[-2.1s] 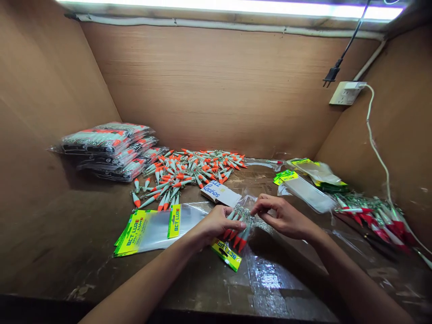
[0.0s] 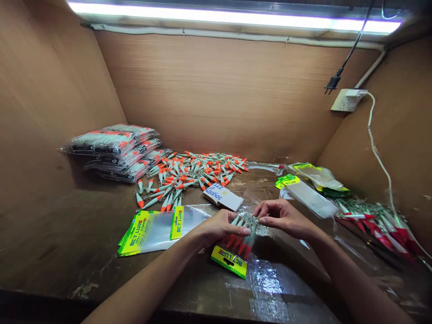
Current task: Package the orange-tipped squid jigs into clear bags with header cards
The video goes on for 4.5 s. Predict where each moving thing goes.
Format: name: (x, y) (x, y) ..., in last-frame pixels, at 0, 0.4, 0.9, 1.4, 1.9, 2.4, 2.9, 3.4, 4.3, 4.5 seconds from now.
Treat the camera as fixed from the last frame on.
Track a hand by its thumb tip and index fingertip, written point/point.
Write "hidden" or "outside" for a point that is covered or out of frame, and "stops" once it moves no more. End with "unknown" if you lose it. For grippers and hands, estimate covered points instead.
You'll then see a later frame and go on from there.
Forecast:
clear header-card bag filled with squid jigs: (238, 242) (238, 234) (238, 228) (243, 220) (244, 224) (247, 237) (245, 235) (242, 235) (253, 243) (250, 244)
left hand: (250, 234)/(249, 231) (251, 229)/(249, 226) (246, 217)/(246, 216) (248, 210)/(248, 209) (247, 213)/(252, 213) (245, 207)/(249, 209) (243, 206)/(247, 210) (255, 226)/(250, 224) (245, 207)/(251, 213) (245, 208)/(247, 211)
right hand: (262, 220)/(266, 223) (261, 221)/(265, 224) (262, 209)/(259, 202) (250, 208)/(254, 214) (255, 199)/(252, 201) (253, 202)/(255, 213) (252, 208)/(252, 212) (251, 208)/(248, 210) (254, 205)/(264, 221) (261, 198)/(260, 194)

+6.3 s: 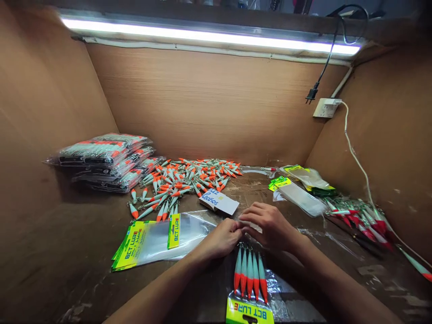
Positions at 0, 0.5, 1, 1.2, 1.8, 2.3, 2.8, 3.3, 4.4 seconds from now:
clear header-card bag filled with squid jigs: (250, 279) (255, 265) (250, 250) (250, 254) (247, 239) (247, 245) (246, 250) (252, 257) (250, 276)
left hand: (244, 232)/(244, 243) (248, 220)/(249, 225) (246, 213)/(248, 211) (247, 214)/(249, 211) (242, 209)/(245, 205) (248, 218)/(249, 219) (245, 217)/(246, 220) (249, 220)/(252, 225) (245, 257)/(251, 245)
right hand: (247, 225)/(242, 222) (272, 224)/(268, 227) (323, 223)/(315, 216) (267, 221)/(260, 217) (251, 225)/(254, 228) (254, 231)/(254, 234) (250, 231)/(250, 232) (255, 219)/(253, 223) (258, 250)/(248, 249)

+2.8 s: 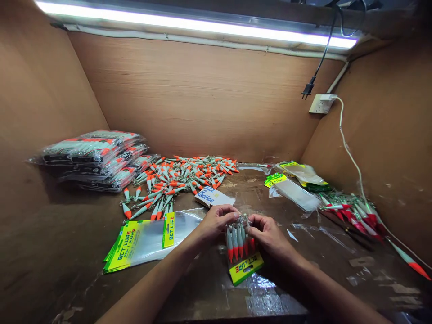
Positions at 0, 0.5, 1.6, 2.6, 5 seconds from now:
clear header-card bag filled with squid jigs: (242, 248) (248, 254) (246, 273) (243, 256) hidden
left hand: (241, 215)/(242, 218) (244, 218)/(248, 222) (241, 255)/(247, 242) (237, 237)/(232, 226) unknown
right hand: (245, 228)/(246, 229) (250, 216)/(249, 220) (253, 247)/(244, 247) (251, 225)/(248, 220) (237, 213)/(228, 199)

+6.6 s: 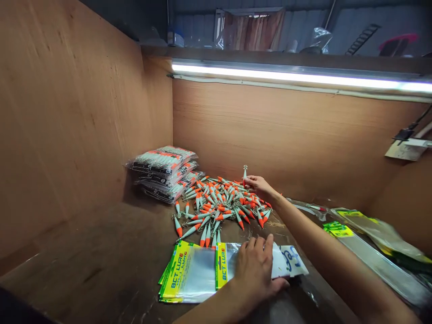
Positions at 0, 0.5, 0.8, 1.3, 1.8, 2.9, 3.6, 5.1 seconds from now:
white folded card with blue writing: (285, 262) (280, 236) (279, 244) (287, 253) (278, 252) (294, 261) (294, 252) (286, 235)
orange-tipped squid jig: (245, 176) (296, 229) (292, 242) (286, 267) hidden (292, 282) (295, 267) (286, 253)
orange-tipped squid jig: hidden hidden hidden hidden hidden (301, 236) (315, 248) (285, 246)
orange-tipped squid jig: hidden hidden hidden hidden hidden (289, 237) (293, 232) (302, 234)
left hand: (290, 285)/(273, 235) (271, 254)/(265, 224) (273, 259)/(272, 229) (280, 277)/(275, 237) (271, 250)/(271, 244) (281, 287)/(280, 244) (281, 279)/(277, 238) (272, 258)/(275, 225)
right hand: (244, 179)/(242, 183) (302, 234)/(297, 232) (284, 242)/(284, 244) (276, 209)/(273, 212) (217, 178)/(218, 175) (311, 233)/(313, 240) (331, 250)/(320, 244) (317, 241)/(311, 240)

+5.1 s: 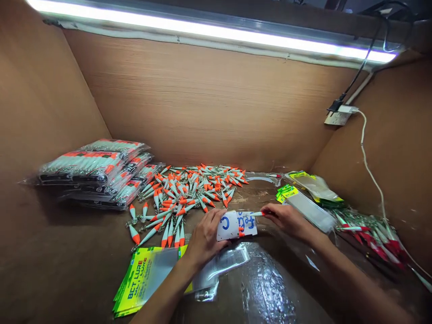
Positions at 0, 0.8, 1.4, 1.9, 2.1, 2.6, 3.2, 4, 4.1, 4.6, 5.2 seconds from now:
white folded card with blue writing: (236, 225) (232, 231) (231, 224) (229, 229) (232, 227) (236, 227) (235, 227) (235, 235) (235, 235) (243, 239) (263, 216)
clear bag with yellow header card: (217, 264) (217, 264) (217, 264) (217, 264) (217, 264) (217, 264) (217, 264) (217, 264) (217, 264) (219, 264) (224, 246)
orange-tipped squid jig: (254, 214) (236, 230) (234, 224) (236, 225) (236, 226) (236, 226) (238, 227) hidden hidden hidden hidden
orange-tipped squid jig: hidden (223, 200) (242, 194) (238, 212) (235, 221) (235, 219) (237, 221) hidden hidden hidden hidden
orange-tipped squid jig: hidden hidden hidden hidden hidden (237, 184) (241, 214) hidden hidden hidden hidden
left hand: (230, 242)/(231, 213) (227, 247)/(225, 220) (225, 243)/(220, 216) (229, 247)/(225, 219) (227, 246)/(223, 218) (230, 246)/(225, 220) (231, 243)/(223, 219) (235, 251)/(232, 221) (236, 252)/(232, 220) (215, 255)/(212, 237) (226, 228)/(225, 233)
right hand: (266, 217)/(262, 216) (226, 199)/(230, 201) (247, 201)/(247, 200) (235, 221)/(237, 223) (237, 209)/(232, 211) (244, 190)/(239, 185) (249, 212)/(248, 211) (238, 226)/(234, 227) (239, 223)/(235, 223) (254, 246)/(233, 229) (244, 227)/(241, 224)

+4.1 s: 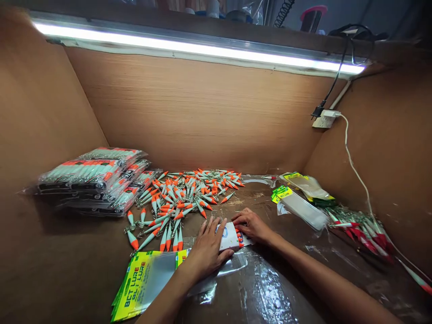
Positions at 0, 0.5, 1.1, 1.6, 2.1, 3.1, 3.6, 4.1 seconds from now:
white folded card with blue writing: (232, 236) (239, 239) (257, 216) (261, 226) (261, 237) (259, 255) stops
clear bag with yellow header card: (217, 268) (217, 264) (221, 246) (220, 241) (218, 254) (212, 254) (214, 252) (221, 256)
left hand: (233, 252)/(229, 221) (213, 256)/(209, 239) (223, 229)/(222, 234) (220, 223)/(222, 232) (222, 235)/(219, 243) (249, 270)/(243, 252) (242, 255)/(243, 259) (256, 266)/(259, 269)
right hand: (236, 224)/(232, 225) (250, 246)/(230, 229) (240, 227)/(237, 225) (258, 237)/(268, 210) (279, 253)/(266, 218) (273, 275)/(256, 230) (274, 269)/(258, 229) (268, 274)/(252, 241)

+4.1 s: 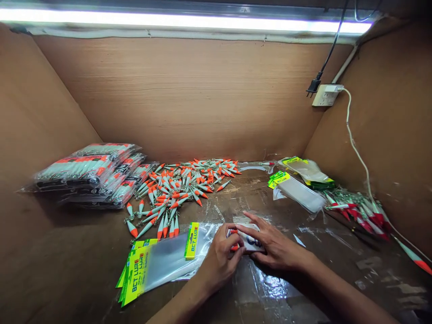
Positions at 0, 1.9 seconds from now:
right hand: (258, 255)/(241, 227) (239, 176)/(240, 143)

